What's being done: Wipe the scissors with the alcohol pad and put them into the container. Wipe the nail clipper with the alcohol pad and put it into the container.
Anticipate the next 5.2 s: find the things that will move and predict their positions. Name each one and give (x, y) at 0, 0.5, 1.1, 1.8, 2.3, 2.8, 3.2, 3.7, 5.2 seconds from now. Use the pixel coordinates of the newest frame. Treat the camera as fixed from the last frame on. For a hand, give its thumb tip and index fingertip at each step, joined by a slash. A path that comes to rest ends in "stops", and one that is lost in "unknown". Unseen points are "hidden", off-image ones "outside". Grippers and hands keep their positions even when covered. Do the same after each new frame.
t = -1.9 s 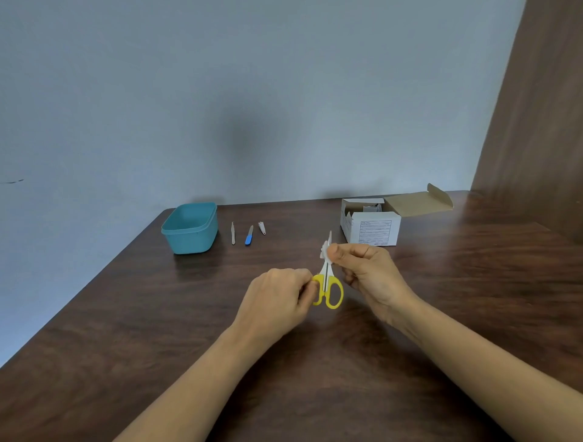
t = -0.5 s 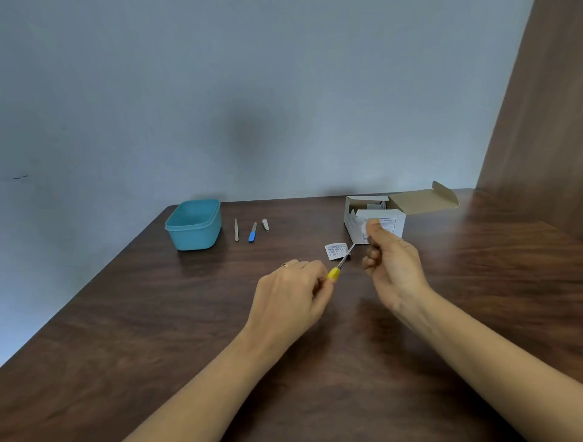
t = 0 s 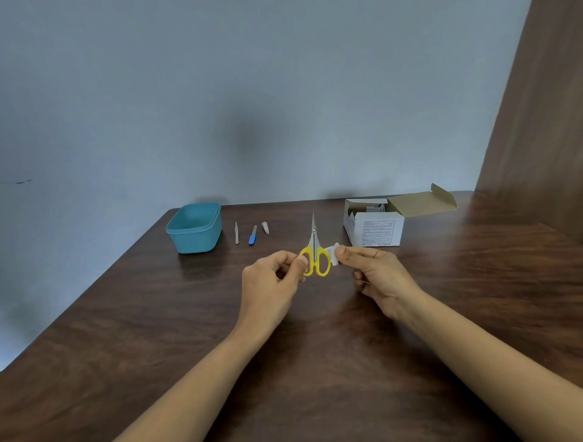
yellow-handled scissors: (314, 248) (329, 265) (337, 268) (220, 215) (180, 215) (200, 225) (206, 228) (208, 227) hidden
white alcohol pad: (334, 253) (332, 257) (347, 241) (304, 243) (271, 239) (271, 238) (269, 239) (271, 239) (281, 231)
left hand: (305, 254)/(309, 269) (313, 267)/(315, 284) (320, 274)/(320, 290) (203, 221)/(209, 234) (165, 219)/(161, 222) (178, 217)/(178, 213) (185, 218)/(186, 214) (184, 208)/(189, 207) (272, 223)/(265, 224)
right hand: (332, 248)/(332, 251) (329, 258)/(327, 261) (346, 239)/(345, 241) (302, 235)/(302, 245) (271, 231)/(271, 237) (269, 231)/(270, 236) (267, 231)/(269, 237) (269, 231)/(270, 237) (282, 224)/(282, 229)

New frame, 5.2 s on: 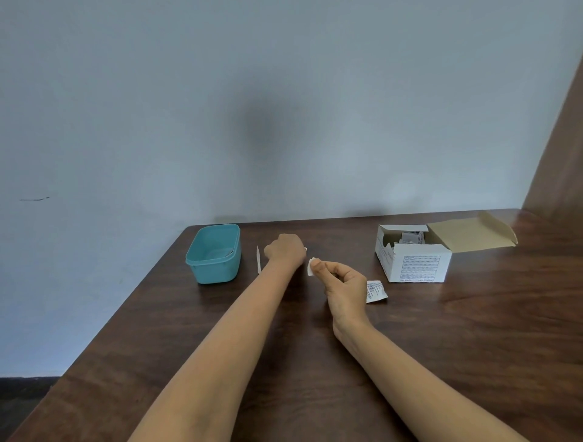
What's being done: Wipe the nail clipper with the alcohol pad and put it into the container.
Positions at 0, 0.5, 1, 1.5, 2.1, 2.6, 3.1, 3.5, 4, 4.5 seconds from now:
white alcohol pad: (311, 267) (317, 263) (348, 267) (364, 302) (339, 320) (347, 324) (372, 298) (355, 307) (345, 318) (347, 317)
silver nail clipper: hidden (313, 238) (301, 262) (324, 305) (328, 308) (338, 313) (361, 325) (353, 321) (349, 332) (350, 328)
left hand: (297, 249)/(289, 248) (311, 235)/(310, 252) (310, 266)/(307, 273) (333, 313)/(321, 290) (336, 310)/(328, 298) (345, 316)/(334, 306) (366, 340)/(351, 332) (358, 334)/(344, 330) (356, 338)/(345, 331) (360, 340)/(346, 332)
right hand: (312, 259)/(311, 264) (320, 257)/(317, 260) (348, 262)/(349, 266) (364, 295)/(363, 306) (342, 318)/(340, 313) (340, 308)/(338, 318) (368, 291)/(367, 297) (356, 303)/(353, 303) (346, 314)/(344, 315) (344, 313)/(348, 316)

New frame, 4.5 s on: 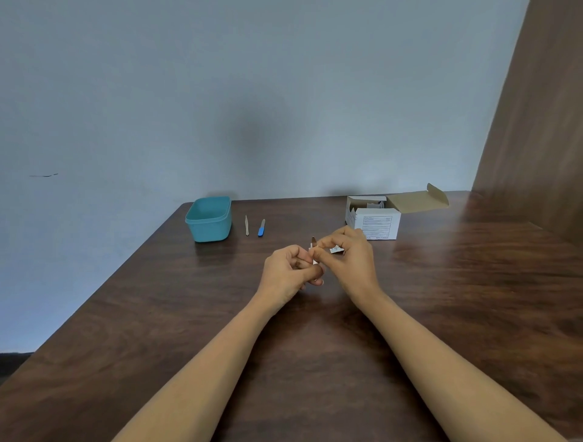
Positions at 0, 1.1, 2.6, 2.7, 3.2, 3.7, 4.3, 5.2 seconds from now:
white alcohol pad: (312, 250) (314, 250) (320, 241) (318, 243) (319, 246) (320, 249) (341, 219) (320, 235)
silver nail clipper: (314, 258) (316, 259) (325, 258) (322, 257) (320, 256) (324, 257) (330, 255) (315, 239)
left hand: (322, 268)/(312, 265) (321, 271)/(314, 266) (325, 266)/(321, 264) (324, 262)/(319, 261) (323, 260)/(321, 258) (324, 265)/(321, 263) (332, 261)/(329, 260) (316, 247)/(315, 243)
right hand: (311, 248)/(313, 248) (313, 244)/(314, 250) (321, 233)/(312, 243) (318, 237)/(312, 243) (317, 249)/(319, 245) (315, 237)/(314, 250) (342, 215)/(338, 217) (323, 235)/(316, 227)

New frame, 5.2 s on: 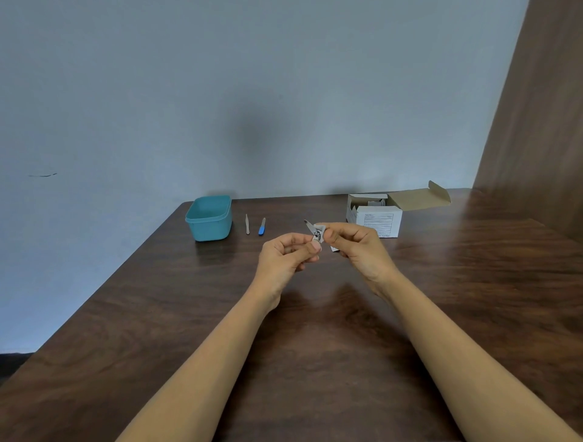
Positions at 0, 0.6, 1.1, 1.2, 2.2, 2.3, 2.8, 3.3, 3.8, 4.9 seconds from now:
white alcohol pad: (322, 232) (320, 238) (322, 234) (322, 235) (321, 231) (323, 231) (319, 232) (321, 233) (322, 246) (320, 257)
left hand: (317, 245)/(316, 240) (318, 249)/(315, 247) (320, 248)/(316, 246) (320, 248)/(317, 245) (320, 249)/(308, 245) (322, 249)/(307, 244) (322, 250)/(307, 244) (323, 251)/(308, 239) (307, 233)/(309, 230) (306, 233)/(309, 226)
right hand: (324, 233)/(318, 224) (316, 237)/(315, 227) (319, 237)/(319, 232) (320, 236)/(318, 233) (318, 237)/(317, 236) (319, 238)/(319, 236) (317, 238)/(316, 238) (317, 235)/(311, 241) (321, 227)/(313, 250) (314, 235)/(312, 253)

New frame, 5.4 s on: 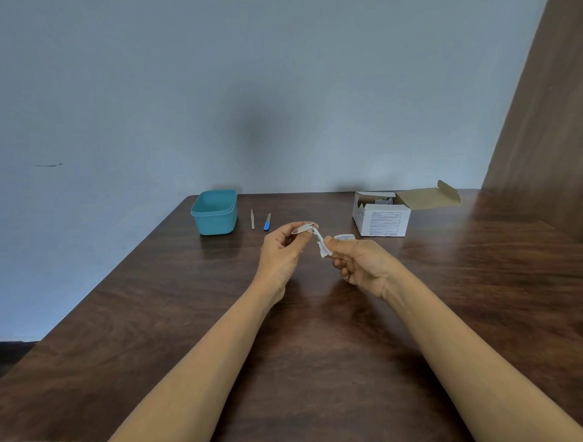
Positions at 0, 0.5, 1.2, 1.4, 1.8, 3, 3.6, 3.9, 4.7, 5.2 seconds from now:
white alcohol pad: (325, 251) (328, 251) (329, 248) (328, 246) (325, 247) (327, 243) (322, 250) (320, 251) (330, 229) (329, 233)
left hand: (310, 228)/(316, 221) (313, 232)/(319, 223) (321, 238)/(327, 228) (320, 237)/(326, 227) (318, 235)/(323, 227) (320, 234)/(325, 233) (318, 237)/(322, 237) (315, 236)/(319, 235) (312, 234)/(319, 236) (317, 240)/(322, 239)
right hand: (320, 239)/(320, 249) (322, 232)/(321, 253) (323, 235)/(323, 249) (323, 231)/(320, 247) (319, 237)/(316, 248) (327, 228)/(324, 244) (318, 239)/(316, 249) (316, 239)/(319, 254) (333, 227)/(332, 224) (330, 233)/(330, 229)

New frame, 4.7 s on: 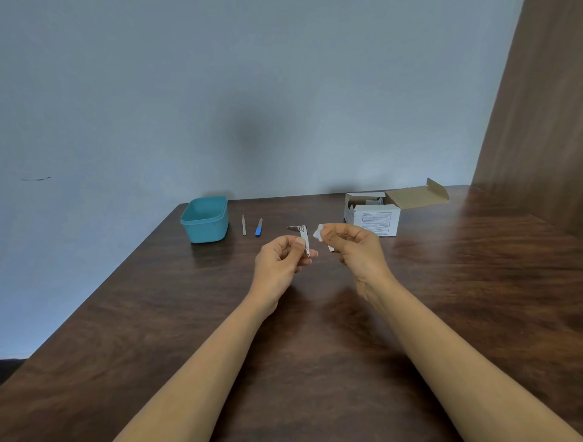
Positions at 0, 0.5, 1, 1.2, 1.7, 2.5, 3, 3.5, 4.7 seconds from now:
silver nail clipper: (304, 238) (311, 240) (316, 237) stops
left hand: (301, 238)/(308, 239) (306, 243)/(312, 243) (311, 249)/(314, 247) stops

